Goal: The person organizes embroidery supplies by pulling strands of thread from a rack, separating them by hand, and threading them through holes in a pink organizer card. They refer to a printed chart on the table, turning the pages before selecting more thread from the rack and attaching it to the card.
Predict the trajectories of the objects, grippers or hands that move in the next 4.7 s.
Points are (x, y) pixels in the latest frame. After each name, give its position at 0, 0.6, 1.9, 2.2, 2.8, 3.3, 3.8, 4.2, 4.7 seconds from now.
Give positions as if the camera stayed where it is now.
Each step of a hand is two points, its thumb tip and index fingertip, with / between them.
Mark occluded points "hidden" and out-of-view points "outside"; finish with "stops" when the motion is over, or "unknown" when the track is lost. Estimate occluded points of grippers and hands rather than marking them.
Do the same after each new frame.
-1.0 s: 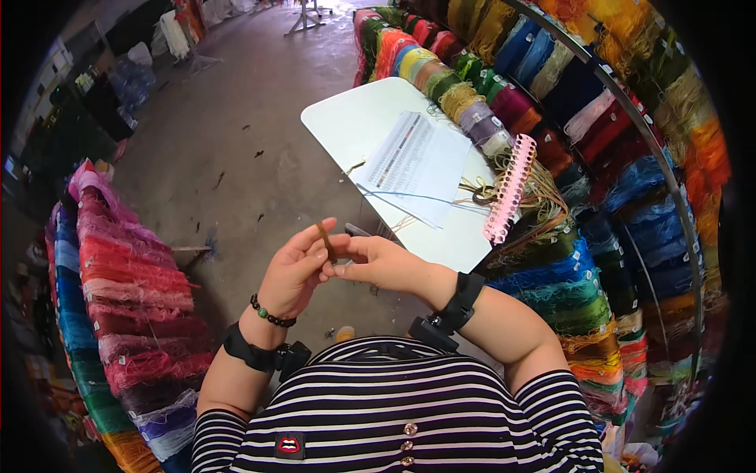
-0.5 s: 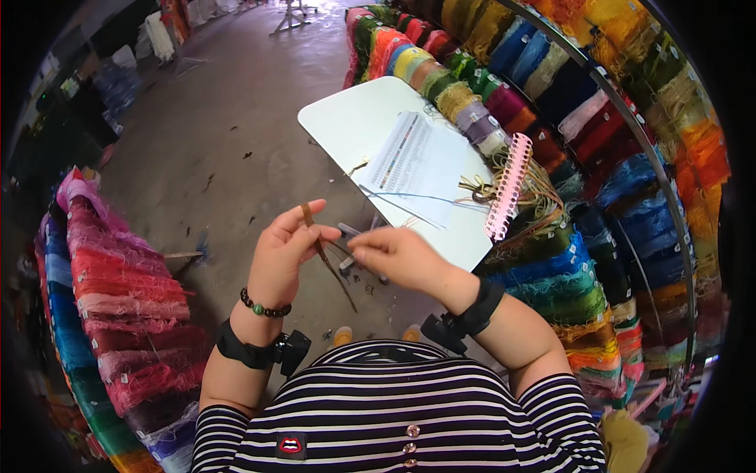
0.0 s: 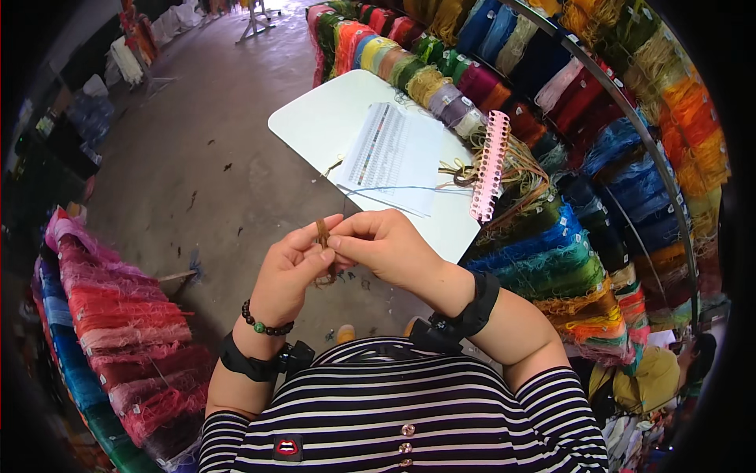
brown embroidery thread strand: (324, 246) (329, 248) hidden (496, 241) (509, 237) (502, 213) (497, 219) hidden hidden
left hand: (329, 251)/(339, 219) (329, 242)/(339, 213) (293, 230)/(310, 230) (480, 242)/(486, 255) (502, 242)/(501, 250) (494, 209)/(494, 221) (477, 216)/(475, 221) (460, 203)/(459, 198) (465, 203)/(464, 195)
right hand: (336, 243)/(331, 250) (335, 235)/(331, 240) (534, 245)/(522, 247) (512, 236)/(509, 239) (523, 227)/(510, 230) (513, 218)/(504, 205) (523, 198)/(519, 205) (474, 205)/(469, 212) (479, 204)/(474, 214)

